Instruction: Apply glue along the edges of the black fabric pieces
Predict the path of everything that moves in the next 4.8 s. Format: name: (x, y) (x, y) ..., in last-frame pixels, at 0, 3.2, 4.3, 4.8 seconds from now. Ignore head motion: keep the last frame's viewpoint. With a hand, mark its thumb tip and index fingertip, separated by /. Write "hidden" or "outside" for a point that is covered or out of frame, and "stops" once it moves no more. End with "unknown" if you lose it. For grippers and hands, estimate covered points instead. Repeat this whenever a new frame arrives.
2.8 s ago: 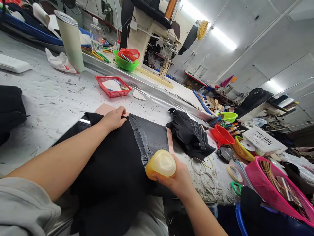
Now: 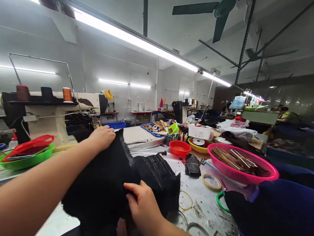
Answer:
black fabric piece: (101, 187) (146, 198) stops

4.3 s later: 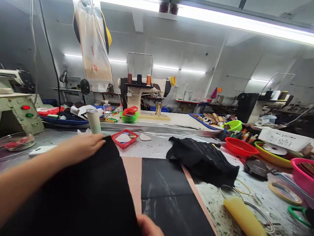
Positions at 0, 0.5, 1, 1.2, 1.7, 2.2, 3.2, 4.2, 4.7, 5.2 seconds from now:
yellow glue bottle: (244, 217) (244, 217) (243, 209) (244, 217) (170, 165) (147, 158) (167, 178) (182, 195) (208, 232) (181, 196)
black fabric piece: (83, 197) (147, 206) (150, 213) (150, 212) (144, 198) (141, 198) (147, 220) (148, 226) (145, 224) (145, 225)
left hand: (102, 138)/(99, 138) (142, 164)/(142, 165) (143, 166)/(141, 167) (144, 166)/(141, 168) (139, 169)/(141, 170) (139, 171)/(142, 171) (141, 167)/(142, 169) stops

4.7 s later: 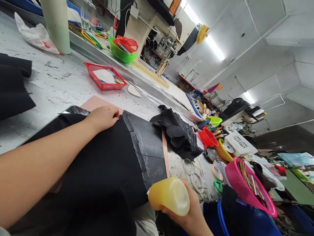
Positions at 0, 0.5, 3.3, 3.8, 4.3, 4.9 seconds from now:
yellow glue bottle: (169, 196) (155, 161) (194, 179) stops
black fabric piece: (101, 174) (100, 175) (188, 89) (178, 117) (177, 124) (177, 124)
right hand: (165, 207)/(171, 184) (149, 167)/(158, 155) (187, 128)/(191, 133) (173, 128)/(176, 121) (196, 140)/(191, 136) (149, 152)/(144, 144)

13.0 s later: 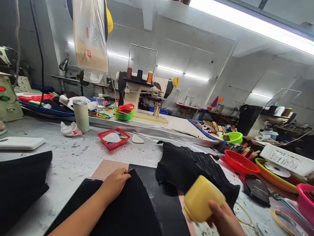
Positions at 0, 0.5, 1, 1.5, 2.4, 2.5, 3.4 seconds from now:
yellow glue bottle: (202, 199) (148, 171) (143, 167) (156, 185) outside outside (146, 168)
black fabric piece: (125, 211) (127, 213) (129, 215) (127, 233) outside outside (125, 227)
left hand: (126, 177)/(130, 181) (125, 180)/(128, 184) (126, 179)/(129, 184) (128, 178)/(130, 180) (131, 175)/(132, 174) (131, 174)/(132, 173) (127, 174)/(125, 174)
right hand: (206, 196)/(200, 194) (137, 176)/(144, 166) (133, 171)/(139, 161) (146, 191)/(150, 176) outside/(179, 228) outside (140, 176)/(147, 164)

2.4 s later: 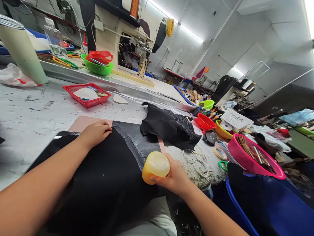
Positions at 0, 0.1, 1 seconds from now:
yellow glue bottle: (156, 168) (160, 174) (126, 126)
black fabric piece: (101, 180) (101, 180) (109, 168)
left hand: (110, 131)/(112, 131) (111, 130)/(112, 130) (106, 130)/(103, 131)
right hand: (151, 177)/(155, 160) (156, 185)/(159, 166) (120, 130)/(128, 120)

